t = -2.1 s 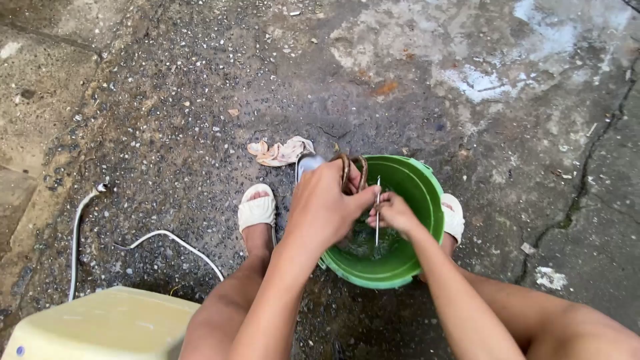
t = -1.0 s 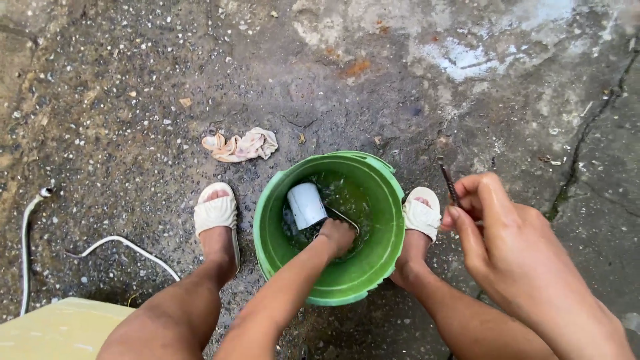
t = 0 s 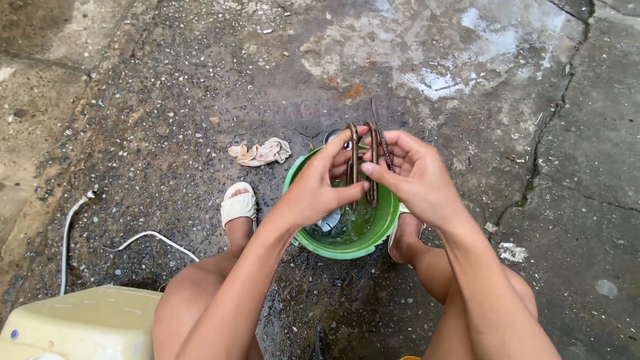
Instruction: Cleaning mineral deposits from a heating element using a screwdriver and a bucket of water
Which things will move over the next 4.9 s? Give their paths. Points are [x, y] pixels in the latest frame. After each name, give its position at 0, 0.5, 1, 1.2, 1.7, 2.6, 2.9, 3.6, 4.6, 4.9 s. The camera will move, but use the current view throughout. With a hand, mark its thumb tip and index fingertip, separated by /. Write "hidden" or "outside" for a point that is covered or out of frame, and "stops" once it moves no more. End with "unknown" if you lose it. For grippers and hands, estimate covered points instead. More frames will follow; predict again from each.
metal heating element with flange: [360, 160] [368, 150] [381, 133] [372, 121] [318, 81] [344, 82] [333, 72] [331, 74] [325, 82] [329, 88]
thin metal screwdriver shaft: [385, 148] [400, 120] [418, 110] [416, 111] [383, 135] [371, 147] [372, 130] [380, 106] [377, 106] [362, 125]
left hand: [376, 192]/[370, 127] [357, 131]/[375, 114] [390, 173]/[379, 107] [391, 169]/[380, 104] [347, 150]/[336, 91] [342, 146]/[335, 95] [363, 139]/[334, 92] [343, 122]/[336, 99] [327, 124]/[339, 108] [324, 124]/[340, 113]
right hand: [361, 169]/[363, 138] [378, 134]/[371, 126] [400, 116]/[396, 104] [402, 118]/[399, 101] [392, 151]/[382, 124] [381, 167]/[368, 145] [386, 152]/[372, 130] [383, 135]/[372, 109] [388, 129]/[376, 105] [372, 150]/[360, 129]

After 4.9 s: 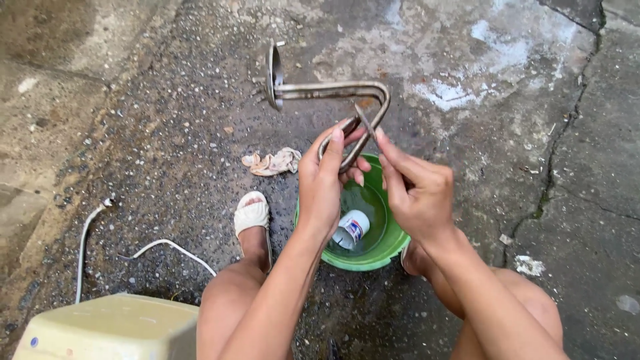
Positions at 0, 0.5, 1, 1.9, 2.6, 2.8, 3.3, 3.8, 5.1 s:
metal heating element with flange: [342, 98] [346, 111] [347, 110] [354, 146] [371, 128] [387, 111] [323, 111] [322, 116] [303, 128]
thin metal screwdriver shaft: [374, 134] [384, 112] [379, 114] [413, 120] [405, 125] [420, 115] [368, 165] [353, 152] [341, 157]
left hand: [337, 133]/[352, 122] [333, 132]/[356, 124] [335, 134]/[356, 127] [350, 147]/[350, 134] [351, 119]/[328, 97] [372, 137]/[375, 154] [309, 103]/[315, 113] [302, 109]/[317, 118] [303, 109]/[328, 113]
right hand: [383, 158]/[372, 138] [393, 135]/[384, 110] [383, 144]/[374, 116] [415, 138]/[409, 118] [406, 140]/[395, 165] [411, 130]/[393, 144] [379, 178]/[364, 148] [369, 176]/[350, 157] [357, 178]/[337, 158]

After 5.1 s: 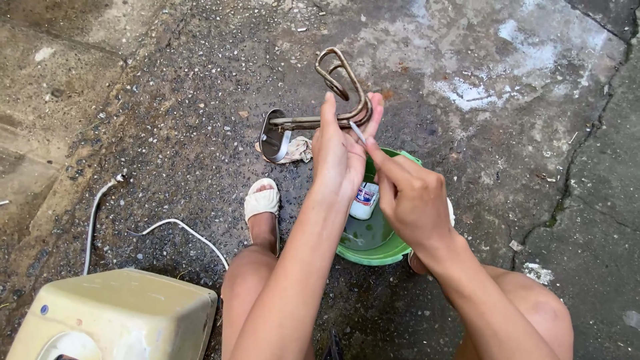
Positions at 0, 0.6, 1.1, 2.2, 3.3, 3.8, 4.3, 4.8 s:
thin metal screwdriver shaft: [367, 145] [386, 141] [377, 136] [383, 133] [378, 138] [382, 138] [382, 142] [380, 143]
left hand: [331, 92]/[355, 98] [357, 108]/[358, 113] [363, 120]/[350, 121] [362, 119]/[356, 109] [348, 113]/[348, 102] [346, 116]/[345, 102] [334, 105]/[346, 96] [335, 108]/[345, 95]
right hand: [381, 167]/[363, 146] [395, 163]/[378, 135] [392, 164]/[373, 142] [393, 146]/[387, 139] [388, 151]/[386, 144] [393, 151]/[386, 147] [393, 148]/[385, 145] [388, 151]/[382, 149]

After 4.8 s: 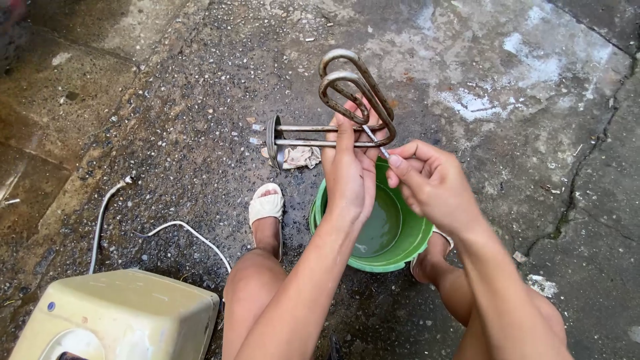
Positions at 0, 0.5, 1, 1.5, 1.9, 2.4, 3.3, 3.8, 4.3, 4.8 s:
metal heating element with flange: [342, 116] [343, 114] [306, 107] [345, 125] [348, 133] [342, 122] [324, 114] [321, 119] [323, 116] [327, 117]
thin metal screwdriver shaft: [384, 151] [384, 150] [400, 156] [380, 141] [377, 142] [382, 139] [371, 142] [378, 134] [370, 146] [383, 130]
left hand: [341, 116]/[352, 104] [348, 112]/[349, 98] [297, 102]/[304, 84] [349, 114]/[358, 97] [347, 118]/[352, 96] [328, 111]/[346, 92] [320, 115]/[334, 116] [320, 115]/[335, 125] [331, 108]/[345, 120] [331, 109]/[344, 119]
right hand: [392, 159]/[386, 157] [392, 156]/[388, 155] [411, 171]/[407, 160] [388, 153]/[378, 149] [385, 159]/[376, 156] [392, 159]/[383, 157] [382, 163]/[375, 165] [392, 154]/[383, 155] [381, 165]/[374, 168] [397, 151]/[389, 153]

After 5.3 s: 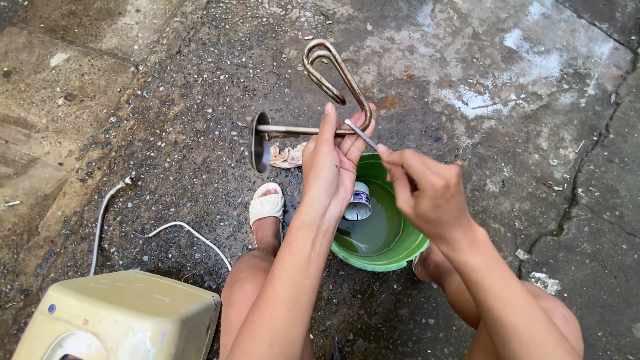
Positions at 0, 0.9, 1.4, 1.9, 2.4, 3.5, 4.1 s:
metal heating element with flange: [322, 115] [335, 110] [349, 128] [382, 124] [363, 133] [346, 125] [342, 128]
thin metal screwdriver shaft: [372, 143] [379, 142] [380, 142] [395, 142] [383, 141] [355, 154] [363, 151]
left hand: [330, 103]/[344, 121] [334, 101]/[344, 112] [338, 106]/[365, 108] [370, 109]/[393, 103] [334, 106]/[367, 121] [324, 105]/[358, 109] [329, 108]/[354, 121]
right hand: [387, 164]/[379, 166] [395, 161]/[387, 162] [393, 162]/[383, 158] [402, 155]/[393, 144] [394, 158]/[389, 156] [373, 174]/[369, 167] [380, 172]/[374, 166]

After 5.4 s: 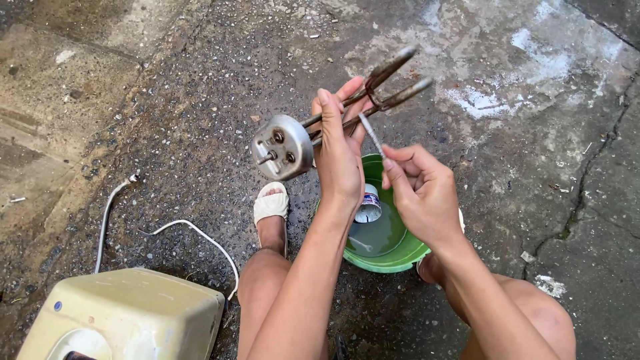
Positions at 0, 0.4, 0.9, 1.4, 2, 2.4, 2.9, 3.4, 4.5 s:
metal heating element with flange: [345, 115] [338, 131] [354, 134] [335, 123] [344, 103] [336, 103] [344, 92] [338, 96] [345, 97]
thin metal screwdriver shaft: [378, 146] [390, 145] [381, 144] [387, 148] [387, 146] [391, 142] [399, 146] [386, 157] [452, 160]
left hand: [317, 96]/[341, 114] [320, 103]/[344, 122] [334, 100]/[358, 126] [314, 102]/[344, 126] [337, 96]/[355, 111] [348, 95]/[346, 118] [347, 82]/[342, 106] [335, 80]/[338, 105] [360, 107]/[339, 71]
right hand: [388, 161]/[380, 152] [403, 156]/[394, 146] [392, 166]/[385, 161] [395, 164]/[389, 157] [399, 161]/[392, 150] [404, 157]/[394, 150] [408, 163]/[402, 156] [396, 177]/[389, 178] [456, 148]/[434, 136]

